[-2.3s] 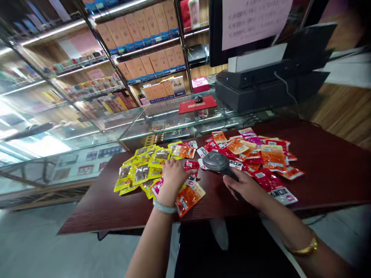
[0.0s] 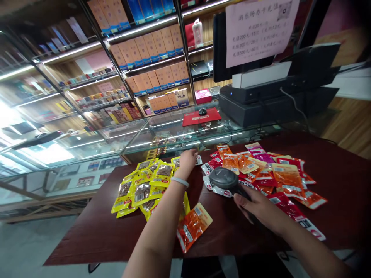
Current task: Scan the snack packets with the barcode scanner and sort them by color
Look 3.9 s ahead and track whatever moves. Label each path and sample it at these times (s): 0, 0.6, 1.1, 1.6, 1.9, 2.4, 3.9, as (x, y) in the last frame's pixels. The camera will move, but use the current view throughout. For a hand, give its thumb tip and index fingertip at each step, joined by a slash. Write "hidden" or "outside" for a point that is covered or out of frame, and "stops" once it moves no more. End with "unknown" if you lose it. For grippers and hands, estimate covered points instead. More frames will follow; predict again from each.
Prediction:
gray barcode scanner: (229, 184) (226, 181) (228, 187) (231, 202) (232, 209) (240, 206) (230, 200)
red and white snack packet: (197, 161) (199, 162) (216, 161) (220, 164) (220, 164) (220, 164) hidden
orange snack packet: (194, 227) (194, 227) (194, 227) (194, 227) (201, 208) (220, 177) (233, 174)
left hand: (199, 154)/(199, 152) (197, 158)/(197, 159) (209, 161)/(209, 154) (195, 220)/(187, 215) (198, 208)/(191, 202) (212, 187)/(206, 171) (207, 187)/(201, 166)
right hand: (233, 194)/(230, 195) (229, 192)/(226, 192) (231, 201)/(230, 202) (234, 219)/(230, 212) (237, 227)/(229, 216) (245, 224)/(235, 210) (232, 214)/(233, 216)

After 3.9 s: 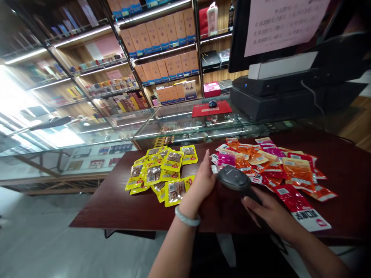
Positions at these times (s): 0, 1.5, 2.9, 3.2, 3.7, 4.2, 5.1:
gray barcode scanner: (239, 185) (225, 197) (219, 143) (228, 138) (224, 141) (223, 143) (217, 152)
yellow snack packet: (177, 191) (197, 172) (196, 162) stops
yellow snack packet: (188, 154) (188, 154) (188, 155) (196, 148) (196, 147) (204, 150) (213, 146)
yellow snack packet: (173, 160) (173, 160) hidden hidden hidden hidden (190, 157)
left hand: (215, 174)/(211, 154) (190, 172)/(185, 174) (193, 156)/(183, 151) (198, 150)/(189, 146) (199, 150)/(191, 148) (202, 148)/(196, 142) (184, 152)/(181, 152)
right hand: (242, 196)/(240, 199) (230, 213)/(221, 200) (219, 149)/(224, 153) (227, 142)/(232, 149) (226, 147)/(230, 153) (224, 148)/(229, 155) (217, 158)/(224, 162)

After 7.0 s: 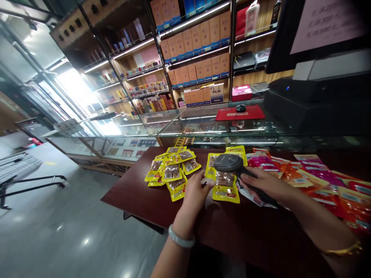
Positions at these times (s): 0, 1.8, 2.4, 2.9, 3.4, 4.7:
gray barcode scanner: (234, 167) (230, 174) (227, 176) (225, 180) (239, 162) (238, 160)
yellow snack packet: (173, 172) (173, 172) (185, 175) (192, 175) (234, 187) (234, 187)
yellow snack packet: hidden hidden hidden hidden (176, 167) (222, 152)
left hand: (211, 183)/(206, 176) (203, 173)/(199, 173) (181, 175)/(175, 180) (188, 174)/(182, 181) (206, 159)/(204, 162) (215, 160)/(209, 154)
right hand: (238, 176)/(241, 182) (238, 181)/(240, 189) (233, 181)/(237, 188) (232, 187)/(236, 195) (244, 169)/(246, 179) (244, 163)/(244, 173)

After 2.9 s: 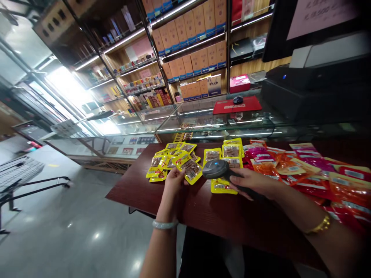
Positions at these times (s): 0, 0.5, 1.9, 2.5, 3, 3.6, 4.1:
gray barcode scanner: (222, 171) (236, 154) (234, 152) (232, 154) (226, 161) (229, 157) (230, 155)
yellow snack packet: (190, 169) (231, 178) stops
yellow snack packet: hidden (175, 162) (220, 145) (251, 155) stops
yellow snack packet: hidden hidden (191, 155) (191, 155) (196, 151) (201, 145) (216, 146)
left hand: (187, 168)/(182, 175) (204, 152)/(202, 156) (213, 153)/(207, 148) (196, 160)/(184, 156) (192, 154)/(191, 158) (199, 150)/(199, 154) (186, 150)/(181, 143)
right hand: (228, 178)/(233, 185) (240, 161)/(243, 170) (240, 155)/(240, 164) (237, 158)/(239, 167) (232, 164)/(234, 172) (234, 161)/(236, 170) (235, 161)/(236, 170)

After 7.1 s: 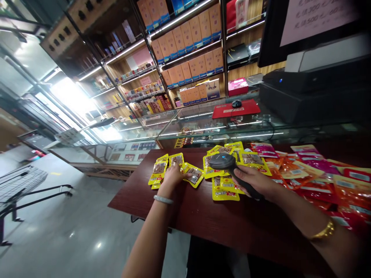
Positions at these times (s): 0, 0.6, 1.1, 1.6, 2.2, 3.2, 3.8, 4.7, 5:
gray barcode scanner: (227, 164) (224, 168) (220, 174) (222, 173) (206, 163) (195, 165) (188, 172) stops
yellow snack packet: (193, 175) (197, 179) (208, 169) (220, 158) (220, 158) hidden hidden hidden hidden
yellow snack packet: (176, 161) (176, 161) (176, 161) (176, 161) (181, 164) (212, 160) (212, 160) hidden hidden
yellow snack packet: (159, 169) (159, 169) (159, 169) (159, 169) (159, 169) (158, 173) (159, 171) (216, 158) (216, 158)
left hand: (188, 174)/(179, 169) (195, 179)/(186, 175) unknown
right hand: (232, 170)/(236, 178) (230, 174)/(232, 181) (228, 180)/(232, 189) (228, 179)/(233, 188) (208, 167)/(214, 175) (195, 171)/(200, 178) (189, 179)/(195, 186) stops

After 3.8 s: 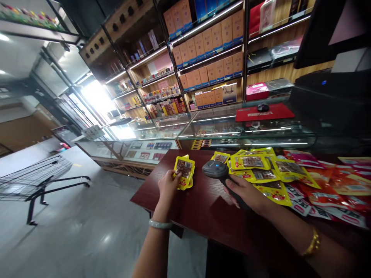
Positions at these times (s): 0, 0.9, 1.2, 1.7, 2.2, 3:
yellow snack packet: (184, 169) (251, 161) stops
yellow snack packet: (185, 182) (185, 182) (189, 177) (196, 178) (210, 167) (220, 179)
yellow snack packet: (182, 159) (182, 159) (182, 159) (182, 159) (182, 159) (194, 156)
left hand: (178, 174)/(176, 175) (186, 183)/(177, 182) (189, 177)/(177, 178) (195, 183)/(187, 178) (201, 169)/(195, 168) (194, 160)/(192, 161)

